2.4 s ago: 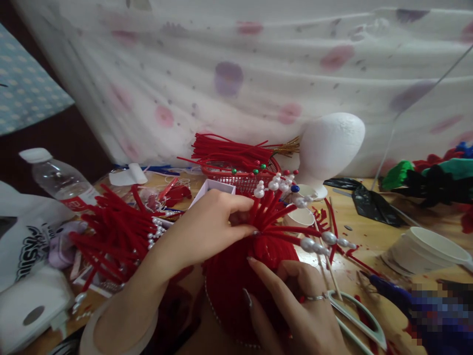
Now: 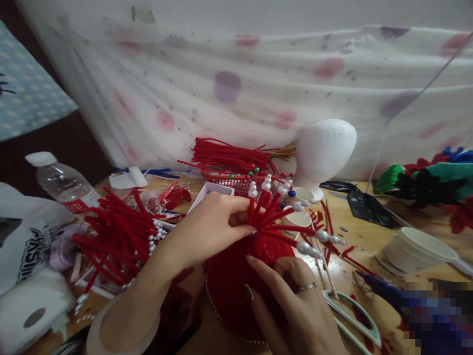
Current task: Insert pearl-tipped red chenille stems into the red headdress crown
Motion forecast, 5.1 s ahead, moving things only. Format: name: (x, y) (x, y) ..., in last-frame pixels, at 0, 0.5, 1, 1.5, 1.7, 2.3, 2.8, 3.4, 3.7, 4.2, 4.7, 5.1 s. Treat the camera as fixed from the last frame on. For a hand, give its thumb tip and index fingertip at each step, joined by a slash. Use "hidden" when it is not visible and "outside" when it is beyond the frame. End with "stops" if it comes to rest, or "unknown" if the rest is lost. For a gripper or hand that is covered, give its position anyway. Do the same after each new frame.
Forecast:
red headdress with pearl trim: (248, 276) (248, 274) (248, 275) (248, 274) (247, 274) (249, 275) (255, 281) (261, 279) (263, 281) (261, 276) stops
pearl-tipped red chenille stem: (251, 207) (252, 206) (252, 206) (252, 206) (251, 206) (253, 206) (226, 219) stops
left hand: (253, 228)/(260, 228) (253, 228)/(260, 228) (252, 228)/(262, 228) (251, 229)/(261, 228) (251, 229)/(260, 229) (255, 225)/(256, 226) (242, 182)/(234, 159) (240, 269)/(244, 250) (241, 274)/(254, 253) (219, 253)/(224, 244) (245, 226)/(242, 217) (245, 224)/(230, 209)
right hand: (260, 286)/(251, 259) (260, 288)/(254, 255) (260, 286)/(253, 258) (261, 287)/(253, 259) (260, 287)/(253, 259) (259, 288)/(253, 258) (277, 290)/(272, 267) (282, 293)/(272, 273) (279, 293)/(269, 272) (259, 289)/(253, 256) stops

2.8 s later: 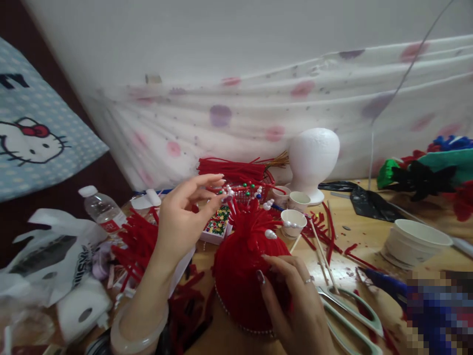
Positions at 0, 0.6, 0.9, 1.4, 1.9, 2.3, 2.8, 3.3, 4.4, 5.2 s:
pearl-tipped red chenille stem: (234, 209) (234, 209) (234, 209) (234, 209) (225, 222) (224, 223) (249, 219) (246, 216) (229, 224) (233, 222)
left hand: (225, 192)/(220, 177) (238, 263)/(240, 248) (239, 267)/(248, 249) (221, 251)/(224, 245) (239, 227)/(237, 221) (239, 226)/(227, 215) (244, 224)/(249, 220) (243, 222)/(248, 220) (246, 226)/(240, 221) (255, 229)/(255, 214)
right hand: (269, 278)/(262, 259) (272, 279)/(262, 263) (270, 280)/(260, 263) (254, 278)/(246, 251) stops

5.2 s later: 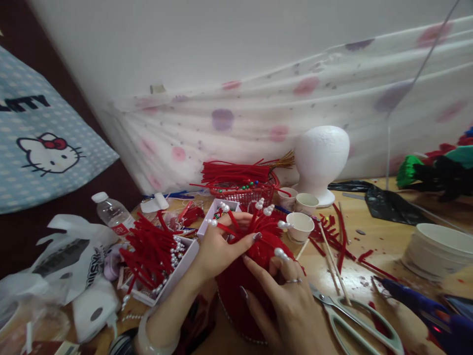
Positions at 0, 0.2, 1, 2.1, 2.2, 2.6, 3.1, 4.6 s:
pearl-tipped red chenille stem: (228, 229) (226, 230) (240, 234) (236, 217) (234, 218) (237, 220) (240, 219) (241, 214)
left hand: (255, 234)/(255, 219) (256, 239)/(256, 220) (260, 237)/(265, 228) (260, 218)/(267, 221) (259, 218)/(266, 223) stops
right hand: (255, 289)/(246, 259) (254, 288)/(246, 259) (254, 286)/(246, 260) (253, 283)/(245, 257) (253, 283)/(246, 257) (253, 280)/(244, 253) (248, 273)/(242, 247) (255, 268)/(249, 254)

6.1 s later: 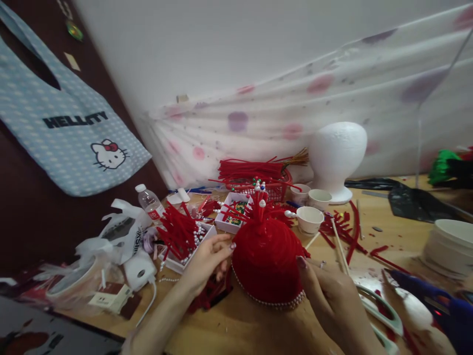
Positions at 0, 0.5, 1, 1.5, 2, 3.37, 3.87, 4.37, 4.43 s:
red headdress with pearl trim: (267, 256) (267, 256) (263, 257) (261, 254) (261, 257) (265, 256) (256, 259) stops
pearl-tipped red chenille stem: (236, 216) (240, 209) (246, 202) (249, 200) (244, 206) (257, 201) (260, 201) stops
left hand: (236, 244)/(232, 237) (249, 214)/(249, 216) (253, 214)/(257, 216) (256, 216)/(258, 218) (253, 223)/(250, 215) (258, 217)/(259, 216) stops
right hand: (299, 264)/(308, 295) (283, 249)/(282, 255) (264, 242)/(255, 231) (262, 243)/(255, 234) (269, 245)/(263, 231) (260, 249)/(258, 232) (262, 235)/(263, 232) (264, 237)/(267, 237) (264, 237)/(267, 238)

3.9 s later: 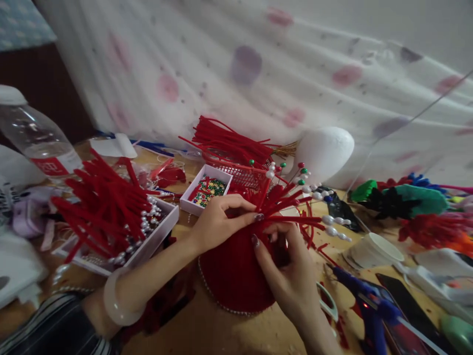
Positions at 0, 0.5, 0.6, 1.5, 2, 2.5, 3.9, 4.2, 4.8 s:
red headdress with pearl trim: (238, 261) (238, 263) (239, 264) (254, 259) (239, 260) (236, 258) (238, 252) (240, 255) (248, 251)
pearl-tipped red chenille stem: (265, 193) (268, 195) (269, 196) (270, 207) (272, 201) (265, 196) hidden hidden hidden

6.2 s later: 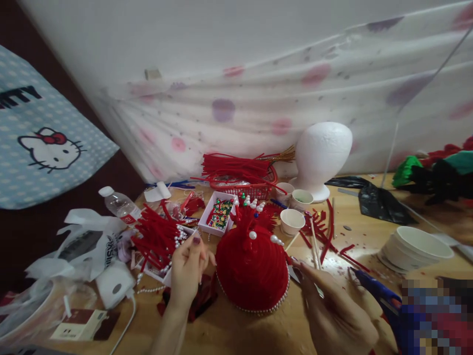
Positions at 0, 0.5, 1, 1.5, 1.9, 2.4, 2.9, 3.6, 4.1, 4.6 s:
left hand: (196, 234)/(202, 260) (224, 242)/(212, 224) (230, 257)/(228, 237) (236, 271)/(233, 248) (220, 263)/(225, 296) (239, 284)/(238, 299) (219, 270)/(221, 301) (214, 257)/(209, 237) (212, 250)/(208, 232) (211, 252)/(210, 238)
right hand: (300, 275)/(298, 267) (293, 281)/(285, 295) (248, 284)/(243, 274) (247, 285)/(238, 279) (236, 298)/(233, 304) (252, 289)/(245, 297) (244, 301)/(239, 303) (241, 309)/(240, 317) (241, 299)/(239, 308) (240, 297)/(237, 302)

